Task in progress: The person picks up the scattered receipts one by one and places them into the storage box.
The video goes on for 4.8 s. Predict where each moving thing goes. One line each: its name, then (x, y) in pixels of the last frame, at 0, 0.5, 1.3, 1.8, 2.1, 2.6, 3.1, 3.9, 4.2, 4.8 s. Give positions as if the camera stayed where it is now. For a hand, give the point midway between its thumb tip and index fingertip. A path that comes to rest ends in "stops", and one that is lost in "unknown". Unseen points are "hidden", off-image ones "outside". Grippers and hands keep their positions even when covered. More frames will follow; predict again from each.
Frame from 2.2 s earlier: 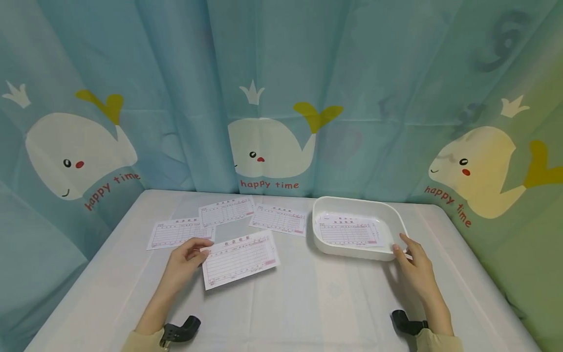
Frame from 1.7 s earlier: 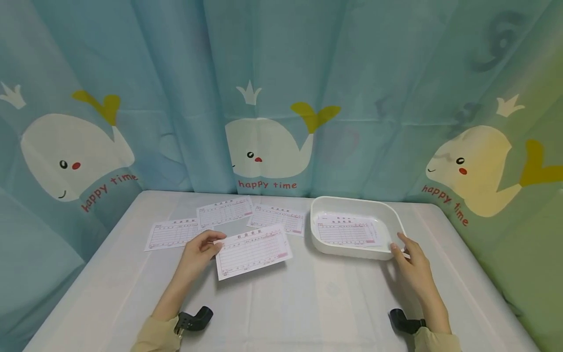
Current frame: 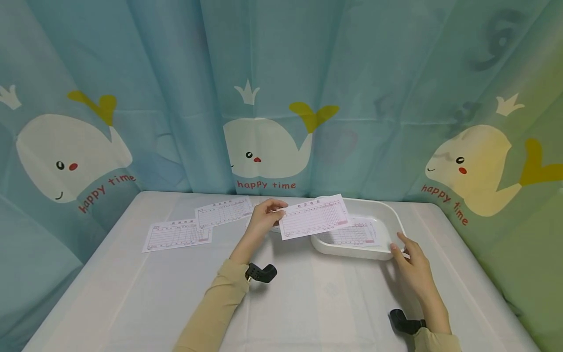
pink-printed paper receipt: (314, 217) (335, 214) (353, 230) (348, 236) stops
left hand: (285, 209) (307, 206) (337, 209) (337, 212) (335, 215) (322, 216) (295, 214) (249, 204) (234, 202) (214, 198)

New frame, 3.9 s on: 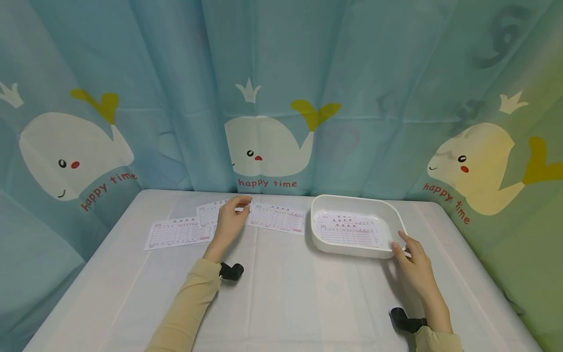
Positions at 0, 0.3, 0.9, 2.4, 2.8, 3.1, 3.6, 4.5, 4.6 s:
pink-printed paper receipt: (215, 212) (215, 212) (215, 212) (225, 209) (225, 209) (225, 209) (224, 208) (229, 204) (232, 204)
left hand: (250, 203) (235, 201) (215, 196) (202, 206) (202, 207) (203, 210) (198, 207) (201, 190) (204, 190)

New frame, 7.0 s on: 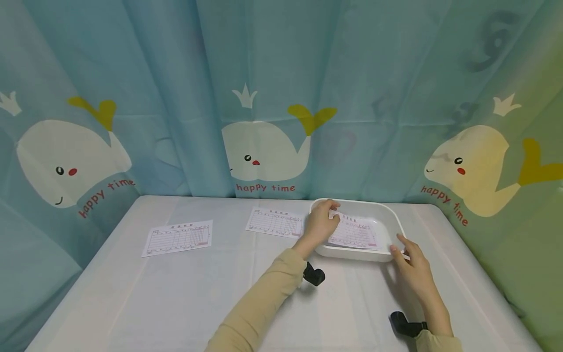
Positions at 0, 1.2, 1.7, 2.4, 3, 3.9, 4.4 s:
left hand: (339, 211) (309, 203) (286, 206) (264, 207) (258, 207) stops

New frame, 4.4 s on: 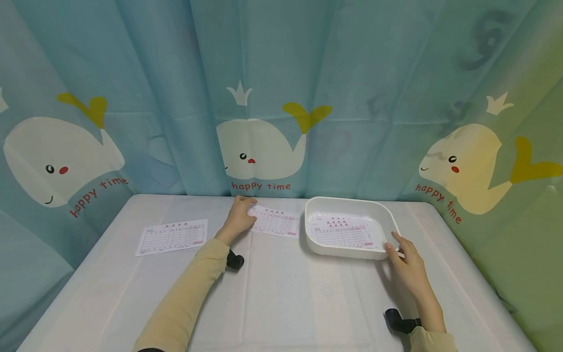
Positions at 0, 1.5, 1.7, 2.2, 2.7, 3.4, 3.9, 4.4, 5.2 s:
pink-printed paper receipt: (272, 221) (259, 224) (256, 226) (255, 227) (266, 224) (315, 218) (340, 218) (346, 224) (343, 231)
left hand: (255, 210) (232, 213) (229, 215) (228, 216) (236, 213) (286, 204) (315, 203) (325, 207) (324, 205)

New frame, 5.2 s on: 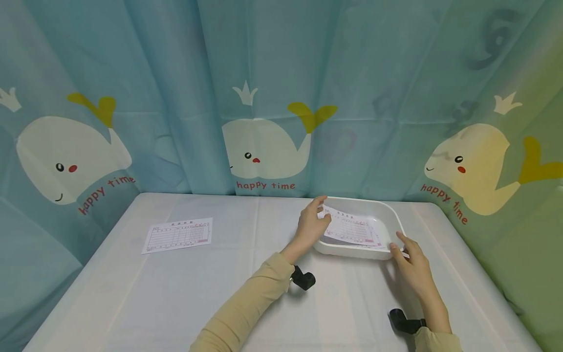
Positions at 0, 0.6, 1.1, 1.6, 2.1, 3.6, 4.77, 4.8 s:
left hand: (328, 205) (322, 206) (310, 210) (287, 214) (260, 217) (168, 217) (155, 230) (155, 230)

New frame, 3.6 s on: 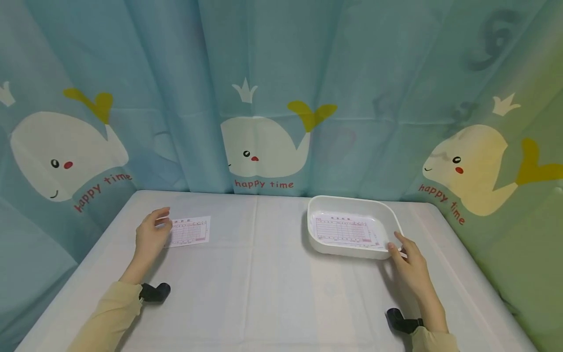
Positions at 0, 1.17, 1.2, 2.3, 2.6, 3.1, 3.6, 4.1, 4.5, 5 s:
pink-printed paper receipt: (183, 232) (177, 233) (177, 233) (182, 234) (190, 233) (202, 233) (208, 231) (222, 230) (234, 228) (254, 225)
left hand: (166, 215) (152, 228) (152, 228) (154, 229) (158, 225) (168, 226) (174, 224) (188, 223) (201, 222) (221, 218)

